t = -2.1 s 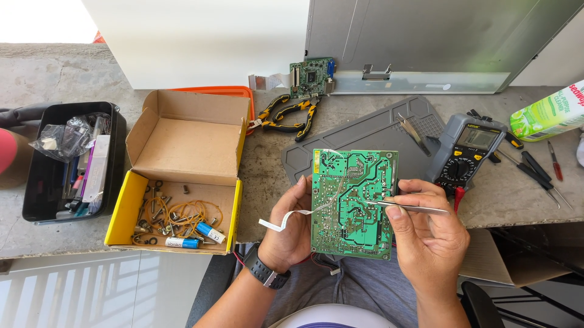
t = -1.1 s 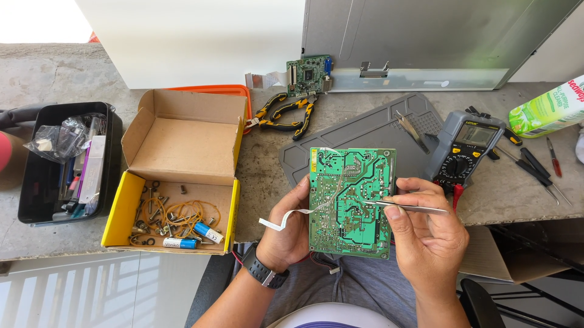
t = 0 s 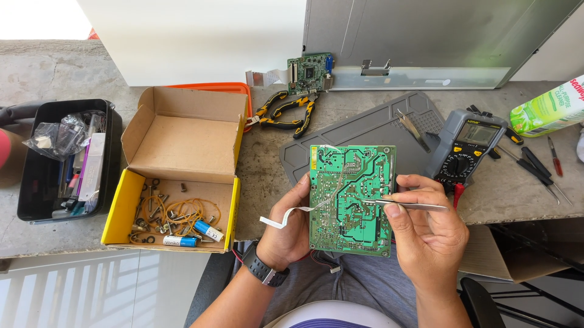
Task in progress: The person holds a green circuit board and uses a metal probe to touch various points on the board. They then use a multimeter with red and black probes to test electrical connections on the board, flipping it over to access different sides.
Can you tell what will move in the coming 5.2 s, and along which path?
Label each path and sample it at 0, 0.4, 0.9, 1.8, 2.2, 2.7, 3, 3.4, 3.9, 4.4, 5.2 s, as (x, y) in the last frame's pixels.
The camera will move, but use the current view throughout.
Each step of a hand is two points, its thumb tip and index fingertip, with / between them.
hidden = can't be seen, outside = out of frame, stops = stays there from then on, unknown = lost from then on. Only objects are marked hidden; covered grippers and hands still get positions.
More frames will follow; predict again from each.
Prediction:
large green circuit board: (352, 200) (352, 200) (351, 198) (343, 188) (344, 191) (352, 198) (344, 201) stops
metal tweezers: (405, 205) (405, 207) (404, 207) (403, 222) (395, 232) (415, 223) (398, 226) (391, 231) (397, 230) (406, 214) (389, 204)
white ribbon cable: (307, 210) (307, 210) (307, 210) (307, 210) (307, 210) (307, 210) (307, 210) (307, 210) (350, 193) (354, 109) (351, 136)
left hand: (311, 176)/(336, 169) (308, 178)/(333, 169) (308, 176)/(333, 168) (298, 172)/(329, 165) (302, 174)/(329, 164) (322, 182)/(336, 172) (320, 180)/(331, 173) (303, 192)/(313, 188) (345, 223)/(371, 193) (348, 168)/(401, 110) (328, 298)/(319, 292)
right hand: (391, 204)/(397, 200) (389, 207)/(396, 202) (389, 208)/(394, 202) (385, 223)/(393, 216) (383, 230)/(389, 230) (415, 223)/(418, 216) (399, 226)/(400, 220) (388, 231)/(393, 222) (392, 226)/(395, 218) (409, 213)/(403, 202) (400, 213)/(387, 195)

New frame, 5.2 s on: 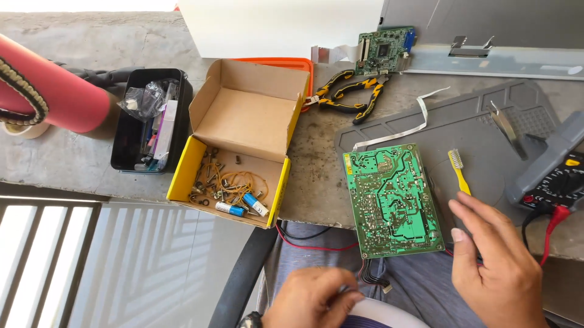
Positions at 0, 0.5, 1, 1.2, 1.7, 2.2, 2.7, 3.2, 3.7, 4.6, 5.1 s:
metal tweezers: (451, 209) (439, 198) stops
red multimeter probe: hidden hidden hidden hidden hidden hidden (492, 265) (418, 277) (362, 287) (351, 219) (355, 201)
black multimeter probe: hidden hidden hidden (289, 252) (320, 262) (359, 275) (407, 291) (399, 296) (392, 301) outside (474, 231)
left hand: (361, 297)/(353, 288) (324, 269)/(319, 264) (314, 301)/(328, 302) outside outside/(367, 309) outside (415, 289)/(442, 272) (432, 304)/(454, 271) (410, 312)/(376, 291) (314, 247)/(342, 217) (372, 202)/(367, 186)
right hand: (465, 227)/(453, 203) (463, 260)/(453, 247) (423, 299)/(409, 286) (432, 313)/(418, 297) outside outside (491, 262)/(486, 235) (433, 286)/(449, 256) (416, 318)/(398, 275) (568, 272)/(581, 271) (453, 216)/(455, 195)

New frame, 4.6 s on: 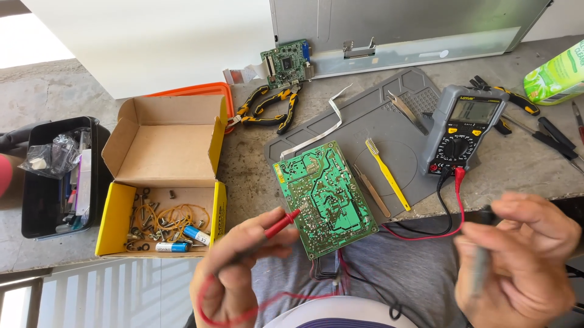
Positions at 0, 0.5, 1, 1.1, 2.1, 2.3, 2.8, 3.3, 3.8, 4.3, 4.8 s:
red multimeter probe: (266, 235) (285, 213) (293, 236) (293, 240) (301, 202) stops
black multimeter probe: (481, 251) (391, 213) (384, 240) (384, 238) (384, 215) stops
left hand: (230, 273)/(261, 235) (298, 210)/(294, 195) (314, 228)/(317, 222) (317, 230)/(317, 221) (318, 198)/(316, 194) (319, 197)/(316, 194) (322, 196)/(320, 193) stops
right hand: (463, 230)/(470, 226) (372, 204)/(369, 185) (362, 230)/(360, 216) (363, 228)/(360, 214) (362, 202)/(360, 196) stops

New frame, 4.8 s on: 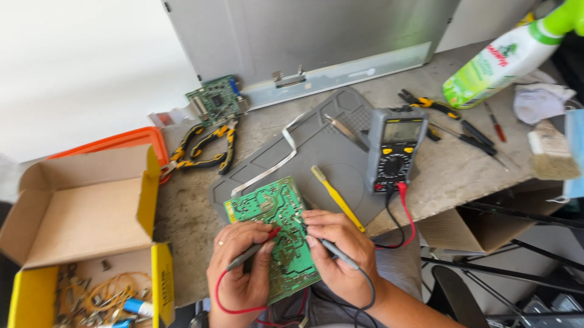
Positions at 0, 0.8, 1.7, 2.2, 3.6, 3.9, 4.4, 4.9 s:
red multimeter probe: (252, 251) (254, 248) (253, 249) (252, 248) (261, 222) (265, 205) stops
black multimeter probe: (334, 250) (334, 248) (335, 247) (334, 247) (340, 249) (332, 269) (329, 267) (325, 270)
left hand: (270, 241)/(267, 240) (269, 240)/(268, 239) (269, 239)/(266, 238) (269, 238)/(267, 236) (274, 226)/(269, 214) (278, 212)/(277, 205) stops
right hand: (312, 238)/(309, 232) (313, 237)/(309, 231) (312, 236)/(310, 231) (312, 236)/(309, 231) (315, 238)/(313, 232) (308, 255)/(305, 247) (306, 253)/(302, 246) (302, 254)/(296, 245)

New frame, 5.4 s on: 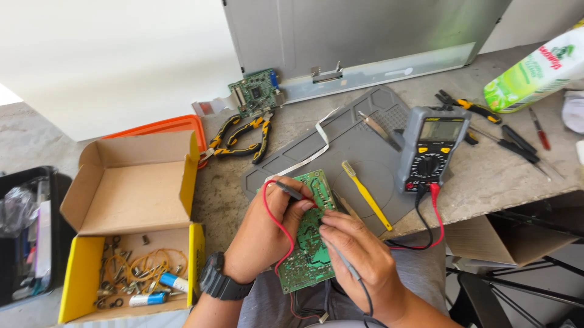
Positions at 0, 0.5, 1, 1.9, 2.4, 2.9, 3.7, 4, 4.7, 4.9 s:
large green circuit board: (306, 231) (312, 225) (309, 226) (317, 234) stops
black multimeter probe: (343, 260) (347, 267) (357, 258) (448, 203) (465, 249) (361, 259) (352, 252) (353, 253) (352, 254) (355, 248)
right hand: (327, 239)/(320, 230) (336, 237)/(325, 227) (336, 239)/(333, 230) (436, 169)/(440, 158) (465, 216)/(435, 177) (337, 237)/(334, 228) (332, 231)/(328, 226) (332, 229)/(330, 224) (333, 229)/(331, 227) (337, 230)/(335, 226)

